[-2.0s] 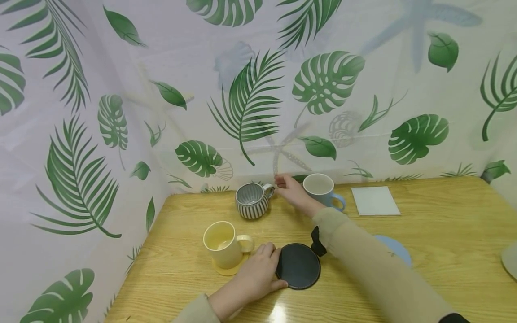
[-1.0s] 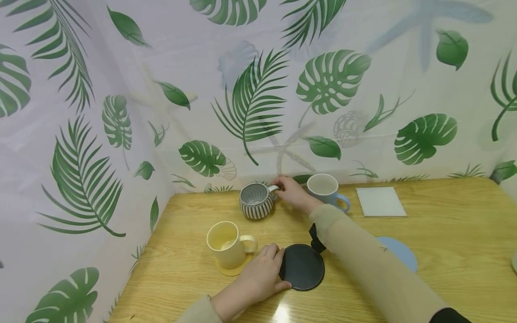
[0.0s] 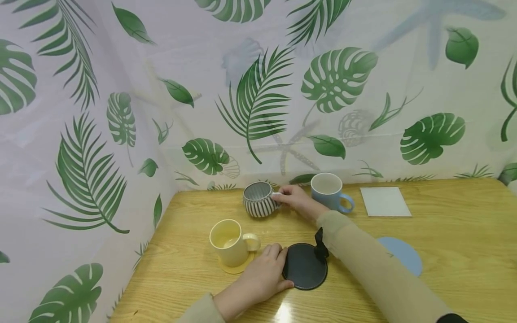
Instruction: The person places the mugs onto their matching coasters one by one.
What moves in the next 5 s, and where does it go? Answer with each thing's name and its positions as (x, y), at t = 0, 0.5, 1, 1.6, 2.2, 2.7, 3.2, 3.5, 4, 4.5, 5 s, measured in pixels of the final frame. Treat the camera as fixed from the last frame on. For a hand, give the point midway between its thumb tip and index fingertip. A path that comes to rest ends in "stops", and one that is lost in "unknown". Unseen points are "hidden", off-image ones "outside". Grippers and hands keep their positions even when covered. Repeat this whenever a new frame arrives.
grey striped mug: (260, 200) (262, 200) (266, 205) (268, 204) (275, 209) (279, 216) (288, 224) (295, 229) (305, 239) (309, 246) (307, 253)
right hand: (282, 196) (284, 192) (288, 192) (294, 191) (301, 196) (306, 203) (315, 210) (321, 214) (331, 223) (335, 231) (334, 240)

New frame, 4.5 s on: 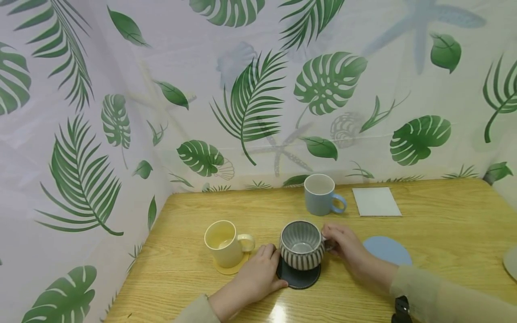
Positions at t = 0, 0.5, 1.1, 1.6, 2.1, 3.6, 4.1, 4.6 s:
grey striped mug: (302, 246) (301, 253) (300, 256) stops
left hand: (290, 259) (289, 259) (289, 259) (289, 259) (289, 257) (289, 257) (287, 256) (285, 248)
right hand: (327, 231) (327, 239) (329, 242) (329, 245) (329, 247) (325, 247) (325, 246) (328, 242)

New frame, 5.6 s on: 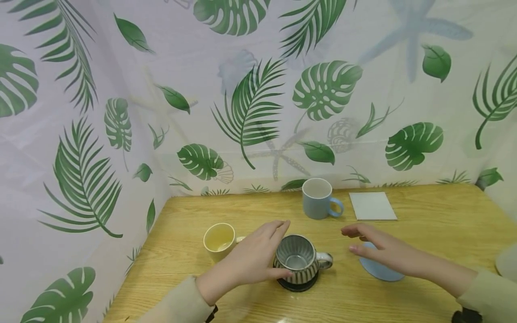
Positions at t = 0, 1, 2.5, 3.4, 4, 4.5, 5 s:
left hand: (297, 239) (330, 235) (375, 257) (381, 272) (376, 275) (373, 275) (370, 282)
right hand: (345, 230) (387, 218) (398, 242) (393, 250) (392, 249) (390, 252) (387, 257)

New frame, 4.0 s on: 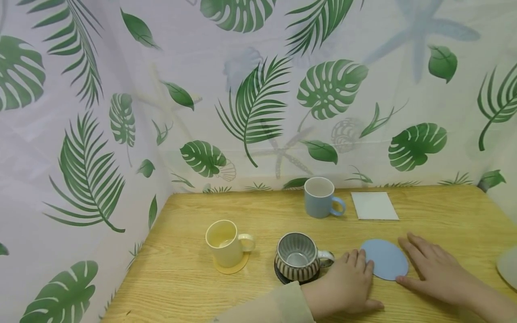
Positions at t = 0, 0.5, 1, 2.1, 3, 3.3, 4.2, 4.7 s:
round blue coaster: (385, 259) (384, 260) (381, 264) (377, 267) stops
left hand: (377, 274) (374, 275) (371, 281) (366, 281) (365, 281) (365, 279) (366, 260) (364, 259)
right hand: (393, 249) (391, 252) (389, 257) (384, 258) stops

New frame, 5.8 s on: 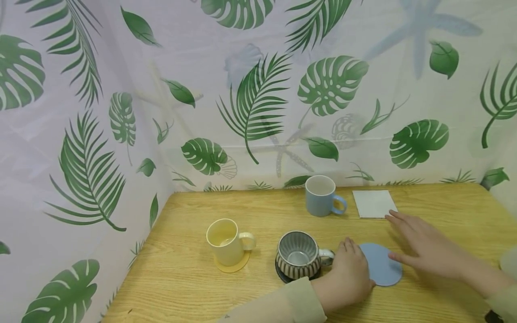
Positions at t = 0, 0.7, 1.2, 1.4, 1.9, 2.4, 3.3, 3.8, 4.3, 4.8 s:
right hand: (383, 228) (370, 213) (362, 206) (358, 201) (350, 195) (344, 195) (338, 197) (335, 197) stops

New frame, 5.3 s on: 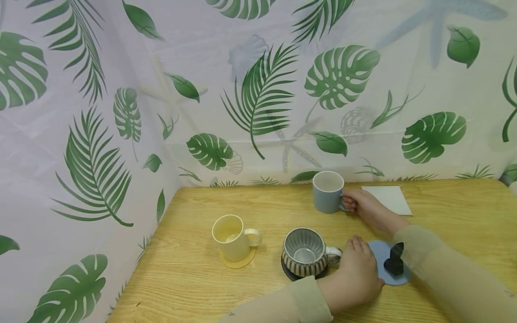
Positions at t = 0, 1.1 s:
blue mug with white inside: (328, 192) (342, 193)
right hand: (346, 193) (364, 188)

